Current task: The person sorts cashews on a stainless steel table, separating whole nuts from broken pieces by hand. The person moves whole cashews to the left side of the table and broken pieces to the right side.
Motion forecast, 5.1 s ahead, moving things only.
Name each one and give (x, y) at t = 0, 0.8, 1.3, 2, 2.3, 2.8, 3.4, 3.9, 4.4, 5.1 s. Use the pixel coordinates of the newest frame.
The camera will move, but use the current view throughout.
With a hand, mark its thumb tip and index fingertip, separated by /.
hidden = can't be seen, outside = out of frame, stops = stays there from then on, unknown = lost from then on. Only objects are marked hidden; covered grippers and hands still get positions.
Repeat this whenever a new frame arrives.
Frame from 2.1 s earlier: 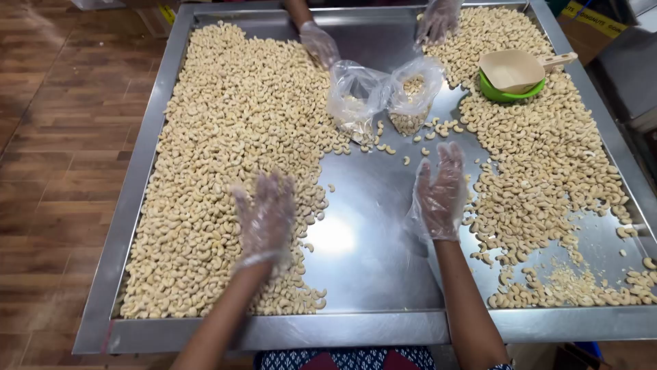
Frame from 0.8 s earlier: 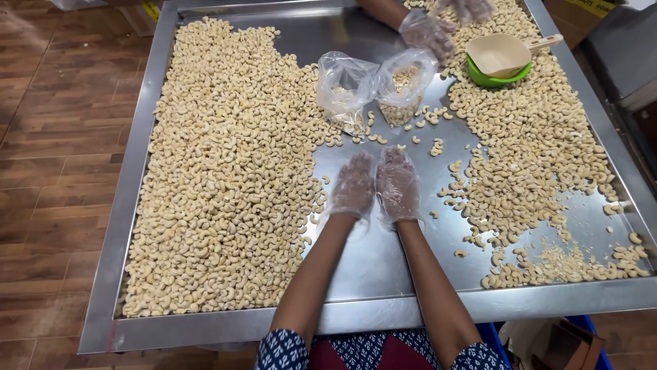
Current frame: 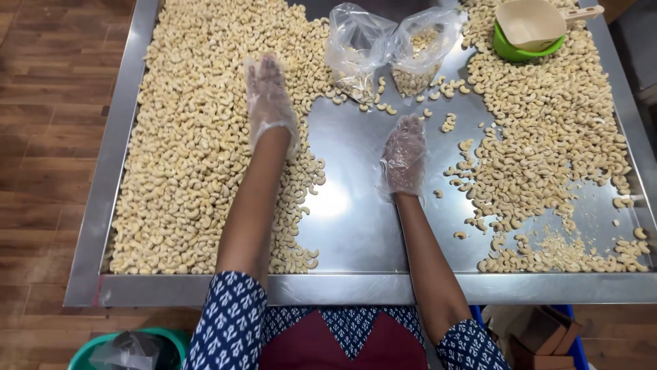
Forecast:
handful of cashews: hidden hidden hidden (529, 107) (541, 110) (571, 94) (466, 152) (429, 154) (391, 137) (391, 137)
left hand: (268, 102)/(276, 63) (467, 174)/(451, 146) (474, 125)/(466, 82) (509, 86)/(495, 65) (520, 96)/(540, 73) (556, 81)/(563, 93) (455, 136)/(460, 131) (376, 137)/(375, 131) (348, 140)/(356, 162) (344, 148)/(352, 141)
right hand: (398, 142)/(405, 118) (460, 169)/(474, 144) (498, 139)/(518, 121) (563, 84)/(578, 88) (552, 98)/(556, 107) (585, 92)/(570, 93) (475, 129)/(484, 131) (447, 131)/(454, 131) (418, 153)/(417, 149) (400, 171)/(396, 168)

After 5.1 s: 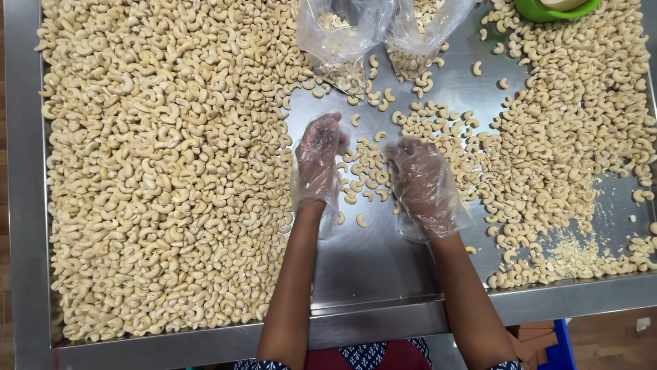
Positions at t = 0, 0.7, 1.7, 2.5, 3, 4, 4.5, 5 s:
left hand: (326, 131)/(337, 116) (316, 119)/(334, 140) (320, 110)/(338, 133) (330, 131)/(345, 133) (311, 142)/(333, 127) (323, 158)/(353, 139) (366, 147)/(368, 134) (351, 138)/(353, 124)
right hand: (400, 156)/(395, 149) (397, 147)/(406, 156) (423, 149)/(412, 153) (442, 147)/(436, 135) outside (455, 168)/(460, 164) (488, 173)/(481, 168) (450, 179)/(447, 174)

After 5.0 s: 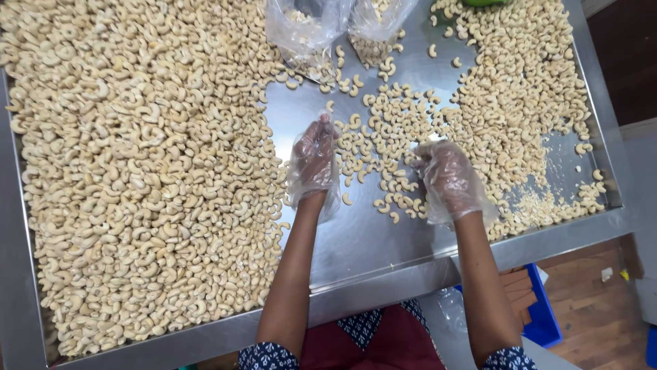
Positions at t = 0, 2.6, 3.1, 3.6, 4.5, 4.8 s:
right hand: (420, 161)/(417, 157) (413, 122)/(429, 142) (455, 125)/(443, 143) (422, 216)/(424, 206) (420, 193)/(417, 181) (439, 203)/(441, 185)

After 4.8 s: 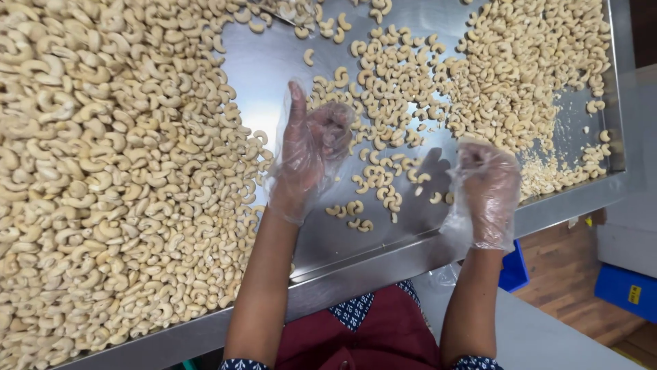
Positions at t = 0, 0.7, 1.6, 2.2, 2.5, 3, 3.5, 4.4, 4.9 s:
left hand: (293, 87)/(347, 122) (275, 78)/(326, 110) (254, 77)/(309, 105) (233, 71)/(289, 100) (233, 74)/(290, 101) (240, 84)/(291, 109) (238, 78)/(291, 103) (233, 75)/(288, 103) (232, 74)/(287, 104)
right hand: (451, 166)/(455, 144) (430, 179)/(431, 171) (416, 195)/(412, 201) outside (409, 153)/(412, 144) (369, 243)/(365, 232) (372, 228)/(365, 218) (412, 207)/(395, 197) (422, 110)/(415, 118)

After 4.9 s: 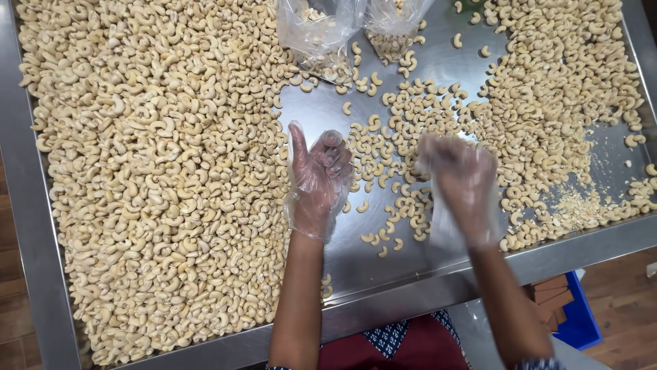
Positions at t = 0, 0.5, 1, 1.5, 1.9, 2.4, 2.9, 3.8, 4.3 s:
handful of cashews: (403, 142) (403, 142) (390, 153) (396, 148) (385, 157) stops
left hand: (291, 124)/(330, 144) (259, 124)/(299, 141) (238, 132)/(280, 144) (198, 155)/(241, 169) (214, 153)/(260, 172) (203, 155)/(245, 164) (199, 157)/(245, 165) (203, 156)/(246, 168) (203, 153)/(244, 162)
right hand: (439, 146)/(435, 153) (470, 46)/(465, 61) (398, 137)/(419, 160) (397, 186)/(388, 170) (431, 176)/(445, 165) (447, 186)/(440, 175) (408, 228)/(400, 217) (348, 234)/(361, 245) (370, 244)/(365, 246)

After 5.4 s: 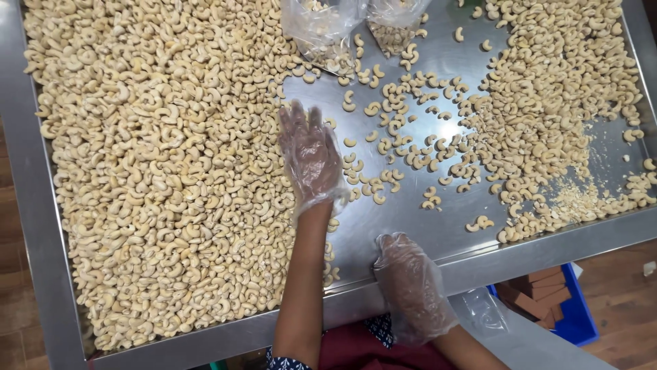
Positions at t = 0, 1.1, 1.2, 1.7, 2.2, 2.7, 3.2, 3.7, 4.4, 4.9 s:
handful of cashews: (385, 149) (368, 143) (368, 143) (368, 143) (368, 143) (350, 161) (316, 143) (307, 119) hidden hidden
left hand: (327, 129)/(314, 103) (296, 114)/(281, 93) (295, 117)/(281, 95) (294, 112)/(282, 91) (289, 113)/(276, 95) (277, 124)/(260, 100) (284, 127)/(255, 114) (295, 116)/(277, 96) (393, 128)/(374, 102) (346, 110)/(320, 92)
right hand: (390, 253)/(380, 251) (385, 51)/(406, 54) outside (412, 106)/(407, 98) outside (362, 140)/(385, 122) (451, 77)/(432, 62) (327, 127)/(325, 108) (422, 79)/(383, 80) (411, 77)/(377, 81)

